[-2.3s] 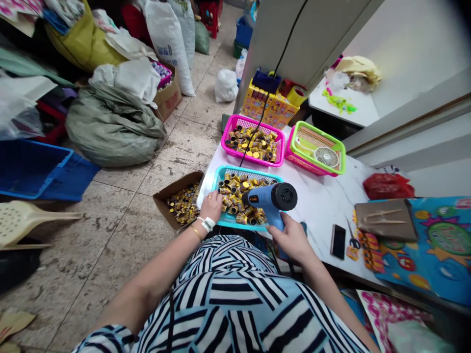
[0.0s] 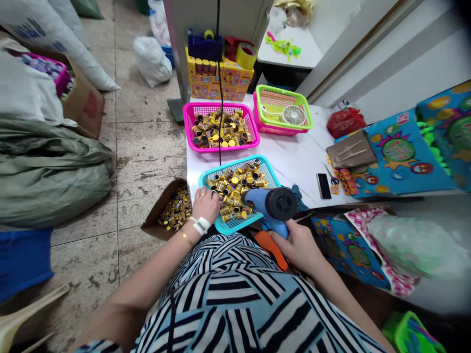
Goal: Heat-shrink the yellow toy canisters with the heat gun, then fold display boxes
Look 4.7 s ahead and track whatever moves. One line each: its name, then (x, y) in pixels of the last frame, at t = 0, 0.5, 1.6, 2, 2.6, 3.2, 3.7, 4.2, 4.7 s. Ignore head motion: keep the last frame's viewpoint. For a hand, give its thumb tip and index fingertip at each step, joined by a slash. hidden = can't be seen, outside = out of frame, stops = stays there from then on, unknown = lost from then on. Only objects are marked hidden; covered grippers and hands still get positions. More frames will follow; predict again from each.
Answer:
blue heat gun: (271, 205) (291, 205) (283, 186) (258, 193) (296, 192) (268, 177) (272, 171) (260, 169) (250, 176)
left hand: (220, 202)/(216, 199) (243, 207)/(243, 199) (239, 215)/(240, 216) (212, 203)/(215, 199) (246, 196)/(249, 189) (233, 205)/(231, 203) (246, 203)/(238, 198) (238, 220)/(235, 210) unknown
right hand: (272, 231)/(274, 227) (284, 229)/(289, 229) (282, 210)/(282, 206) (271, 217)/(267, 212) (292, 216)/(292, 214) (273, 201)/(272, 195) (270, 195)/(271, 188) (264, 194)/(265, 188) (254, 201)/(255, 194)

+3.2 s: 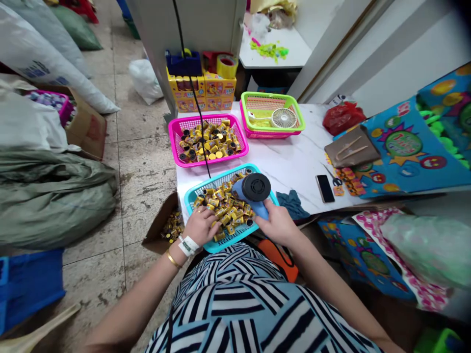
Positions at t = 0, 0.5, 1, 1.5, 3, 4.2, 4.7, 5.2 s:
blue heat gun: (252, 190) (256, 183) (244, 182) (233, 190) (279, 193) (280, 193) (292, 193) (305, 192)
left hand: (220, 221)/(219, 218) (236, 216)/(229, 210) (228, 235)/(225, 224) unknown
right hand: (258, 216)/(258, 208) (254, 209)/(257, 201) (248, 209)/(251, 201) (238, 217)/(240, 208) (280, 218)/(285, 220) (283, 217)/(283, 218) unknown

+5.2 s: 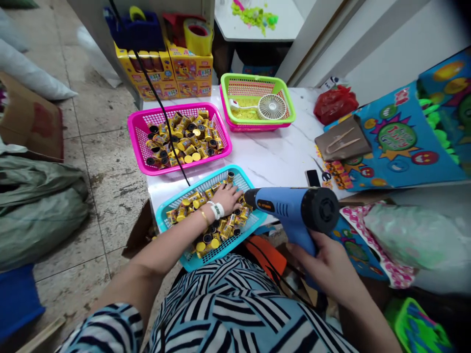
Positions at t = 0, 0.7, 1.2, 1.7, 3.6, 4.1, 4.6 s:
blue heat gun: (294, 210) (294, 205) (295, 215) (290, 221) (281, 224) (290, 233) (300, 242)
left hand: (240, 206)/(240, 195) (232, 198)/(227, 193) (237, 216)/(234, 213) (237, 211)/(237, 206) (225, 244)/(224, 235) (235, 243)/(226, 220) (248, 236)/(247, 221)
right hand: (291, 246)/(294, 246) (292, 237)/(292, 234) (296, 249)/(297, 247) (289, 252)/(290, 248) (288, 262)/(289, 259) unknown

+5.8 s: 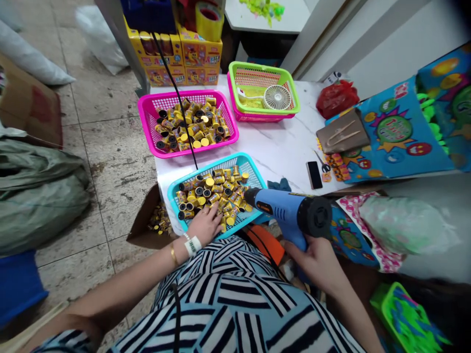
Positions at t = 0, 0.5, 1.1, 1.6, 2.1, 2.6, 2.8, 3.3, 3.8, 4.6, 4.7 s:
blue heat gun: (291, 212) (288, 215) (286, 213) (290, 212) (270, 209) (280, 208) (264, 217) (274, 215) (281, 217) (271, 211) (275, 208)
left hand: (223, 225)/(221, 216) (237, 203)/(235, 195) (239, 203)/(236, 201) (236, 212)/(224, 205) (226, 226)/(216, 224) (230, 198)/(231, 195) (229, 226)/(228, 215) (228, 199)/(231, 194) (241, 190)/(240, 185) (229, 233)/(229, 228) (225, 229)/(224, 225)
right hand: (286, 242)/(292, 251) (285, 245)/(291, 251) (285, 241)/(292, 246) (287, 238)/(293, 242) (271, 234)/(275, 236) (277, 237)/(289, 245) (269, 244)/(275, 246) (274, 244)/(282, 250) (276, 247)/(282, 249) (280, 234)/(282, 232) (284, 234)/(288, 234)

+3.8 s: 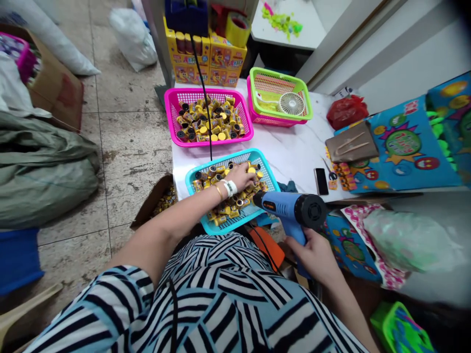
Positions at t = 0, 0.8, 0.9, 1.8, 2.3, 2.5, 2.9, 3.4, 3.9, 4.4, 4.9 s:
blue heat gun: (291, 209) (281, 203) (286, 201) (296, 182) (273, 182) (264, 184) (265, 185) (285, 189) (280, 187) (267, 204) (280, 211)
left hand: (252, 184)/(251, 179) (237, 222)/(237, 219) (234, 219)/(232, 215) (265, 204)/(263, 195) (209, 211)/(206, 215) (207, 204)/(203, 204) (212, 202)/(208, 197) (225, 196)/(224, 191) (236, 185)/(230, 173) (221, 189)/(216, 182) (225, 221)/(231, 210)
right hand: (286, 236)/(290, 240) (290, 225)/(291, 224) (294, 224)/(297, 226) (302, 206)/(309, 209) (282, 202)/(284, 202) (276, 204)/(279, 204) (270, 207)/(277, 207) (279, 214)/(289, 222) (274, 212)/(280, 214) (270, 231)/(281, 241) (281, 241)/(295, 252)

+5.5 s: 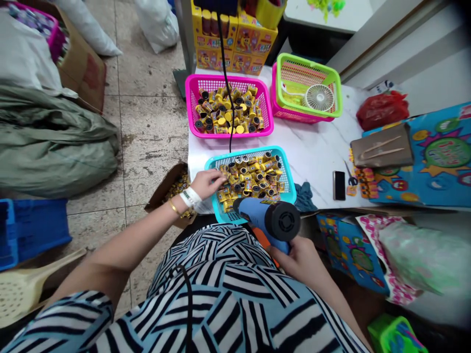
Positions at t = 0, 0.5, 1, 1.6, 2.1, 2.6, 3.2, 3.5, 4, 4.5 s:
blue heat gun: (268, 219) (267, 215) (313, 215) (283, 223) (265, 215) (291, 209) (311, 218) (305, 217) (279, 215) (323, 216)
turquoise plastic basket: (249, 184) (249, 184) (249, 184) (249, 184) (249, 184) (249, 184) (256, 186) (259, 184) (257, 186) (259, 179)
batch of yellow toy canisters: (250, 180) (248, 181) (249, 182) (251, 183) (246, 182) (246, 182) (258, 181) (261, 180) (257, 181) (262, 174)
left hand: (226, 179)/(226, 182) (217, 203)/(218, 205) (242, 201)/(239, 191) (230, 185)/(227, 183) (211, 181)/(212, 178) (236, 187)/(235, 172) (230, 192)/(223, 197) (233, 199)/(223, 202) (228, 201)/(221, 204) (239, 190)/(232, 199)
right hand: (273, 246)/(282, 253) (273, 242)/(280, 247) (298, 243)/(308, 253) (282, 252)/(290, 259) (265, 243)/(277, 253) (280, 236)/(284, 238) (298, 245)/(297, 242) (298, 250)/(298, 250) (280, 243)/(286, 250) (308, 248)/(305, 250)

